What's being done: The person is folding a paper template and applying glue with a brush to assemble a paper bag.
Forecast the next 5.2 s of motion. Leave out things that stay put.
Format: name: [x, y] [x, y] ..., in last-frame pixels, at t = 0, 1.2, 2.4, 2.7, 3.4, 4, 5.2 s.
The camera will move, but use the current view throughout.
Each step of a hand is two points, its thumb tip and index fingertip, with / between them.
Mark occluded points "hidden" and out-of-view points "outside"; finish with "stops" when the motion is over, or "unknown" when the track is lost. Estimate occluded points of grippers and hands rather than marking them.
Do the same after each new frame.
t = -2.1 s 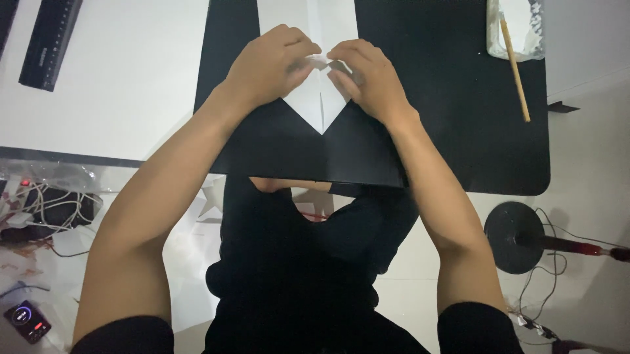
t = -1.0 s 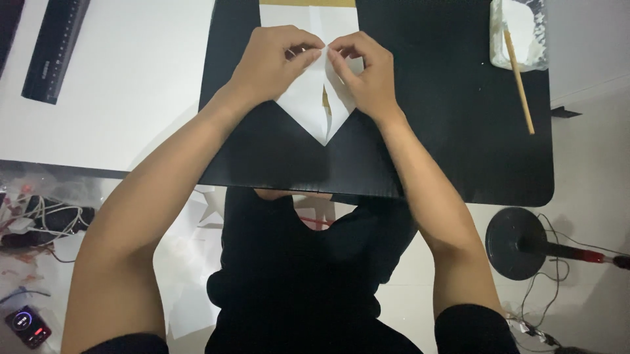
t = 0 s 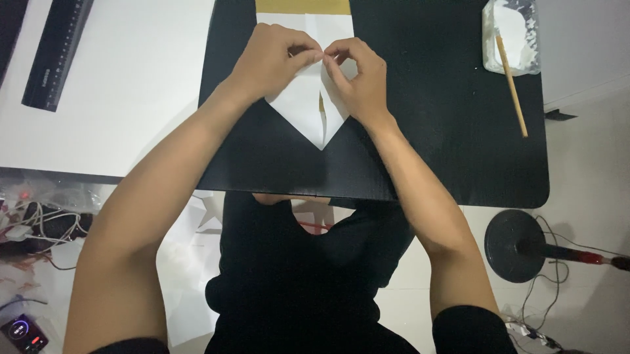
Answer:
wooden-handled glue brush: [510, 82] [510, 82] [510, 82] [510, 82] [510, 76] [480, 64] hidden
left hand: [322, 51]/[324, 56] [286, 83]/[298, 82] [300, 99]/[313, 99] [293, 87]/[299, 77] stops
right hand: [326, 57]/[326, 55] [341, 89]/[333, 83] [330, 108]/[320, 105] [353, 105]/[347, 83] [525, 72]/[547, 54] [474, 88]/[464, 67] unknown

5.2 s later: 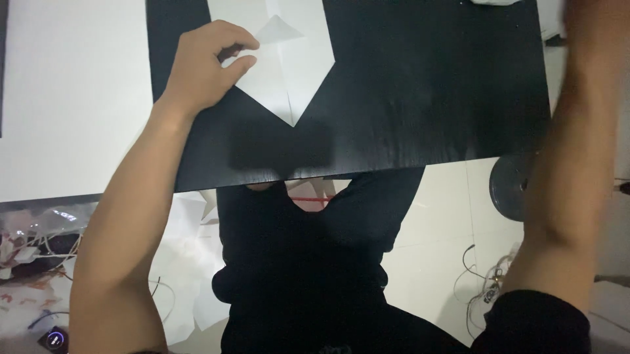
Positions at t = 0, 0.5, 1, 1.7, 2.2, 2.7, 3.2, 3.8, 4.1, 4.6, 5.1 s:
wooden-handled glue brush: hidden hidden hidden [410, 55] [334, 96] [324, 98] [322, 99] [314, 104] [317, 97] [312, 107] [310, 108]
left hand: [252, 58]/[257, 49] [248, 57]/[253, 45] [249, 60]/[255, 46] [245, 59]/[250, 42] [247, 58]/[249, 39] [248, 61]/[246, 31] [247, 61]/[244, 26] stops

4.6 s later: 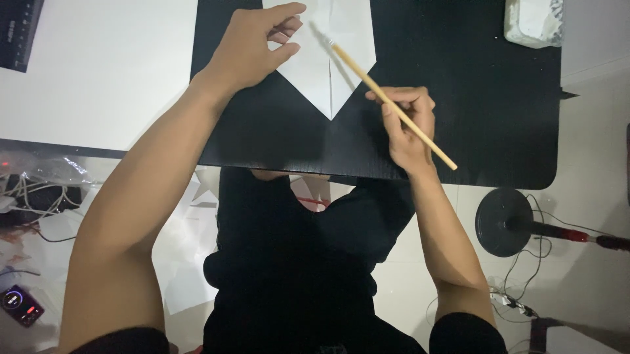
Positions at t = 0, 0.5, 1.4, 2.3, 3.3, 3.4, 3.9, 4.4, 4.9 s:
white and gold folded paper bag template: [325, 46] [324, 47] [325, 46] [325, 46] [324, 46] [328, 46] [325, 47] [326, 42] [316, 28]
wooden-handled glue brush: [382, 94] [380, 95] [385, 94] [387, 92] [383, 93] [375, 103] [386, 91] [381, 99] outside
left hand: [298, 44]/[303, 9] [298, 44]/[303, 8] [297, 45]/[303, 8] [298, 44]/[303, 8] [297, 45]/[303, 8] [297, 45]/[303, 7] [296, 45]/[304, 8] [298, 42]/[303, 9] [285, 34]/[296, 1]
right hand: [386, 103]/[387, 96] [384, 103]/[385, 97] [389, 103]/[391, 97] [388, 103]/[390, 97] [385, 105]/[387, 99] [380, 107]/[382, 105] [388, 104]/[391, 101] [392, 105]/[394, 104] outside

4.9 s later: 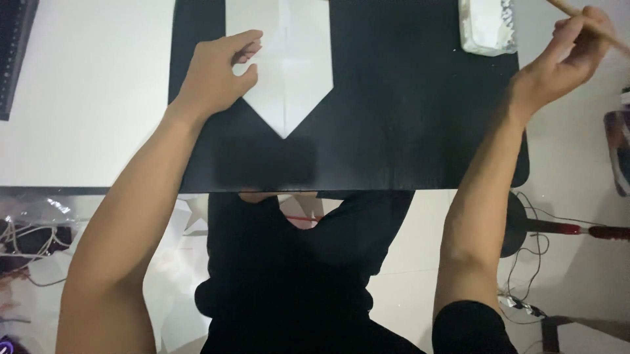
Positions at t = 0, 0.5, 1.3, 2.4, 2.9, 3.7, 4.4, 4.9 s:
wooden-handled glue brush: [587, 23] [574, 29] [559, 31] [401, 16] [393, 19] [392, 20] [393, 24] [396, 25]
left hand: [254, 65]/[261, 35] [250, 66]/[260, 38] [249, 67]/[262, 42] [249, 64]/[263, 43] [248, 64]/[261, 48] stops
right hand: [577, 24]/[572, 21] [553, 27]/[557, 18] [546, 34]/[553, 25] [414, 11]/[411, 10] [392, 16]/[386, 18] [389, 23]/[381, 23] stops

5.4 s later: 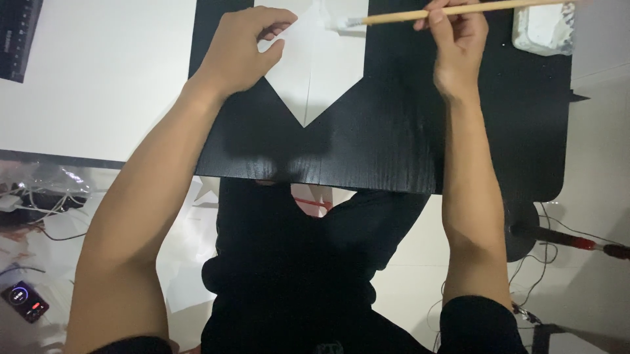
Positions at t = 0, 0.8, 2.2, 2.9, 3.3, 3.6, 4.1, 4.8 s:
white and gold folded paper bag template: [311, 49] [312, 48] [312, 43] [311, 46] [311, 45] [311, 44] [314, 33] [316, 24]
wooden-handled glue brush: [449, 11] [453, 10] outside outside outside outside [469, 17] [432, 61]
right hand: [436, 9]/[428, 10] [450, 8]/[443, 7] outside outside outside outside [470, 11]/[459, 2] [422, 55]/[426, 49]

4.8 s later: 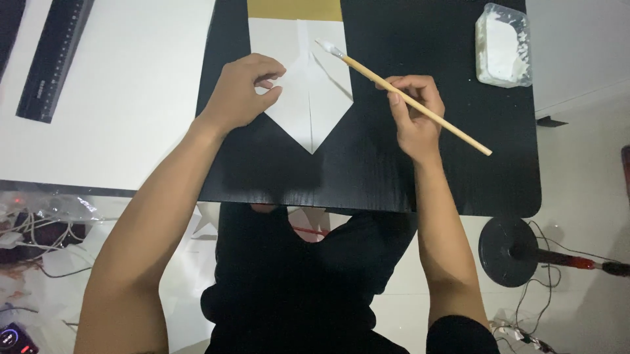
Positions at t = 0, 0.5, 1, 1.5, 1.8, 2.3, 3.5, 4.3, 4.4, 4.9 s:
wooden-handled glue brush: [402, 95] [404, 98] [385, 117] [372, 117] [361, 127] [368, 122] [378, 114] [428, 35] [425, 36] [424, 40]
right hand: [393, 91]/[396, 87] [394, 95]/[395, 89] [375, 112]/[376, 107] [362, 113]/[363, 105] [349, 119]/[350, 116] [352, 116]/[351, 111] [369, 105]/[369, 98] [404, 37]/[400, 37] [400, 37]/[397, 39] [399, 41]/[396, 40]

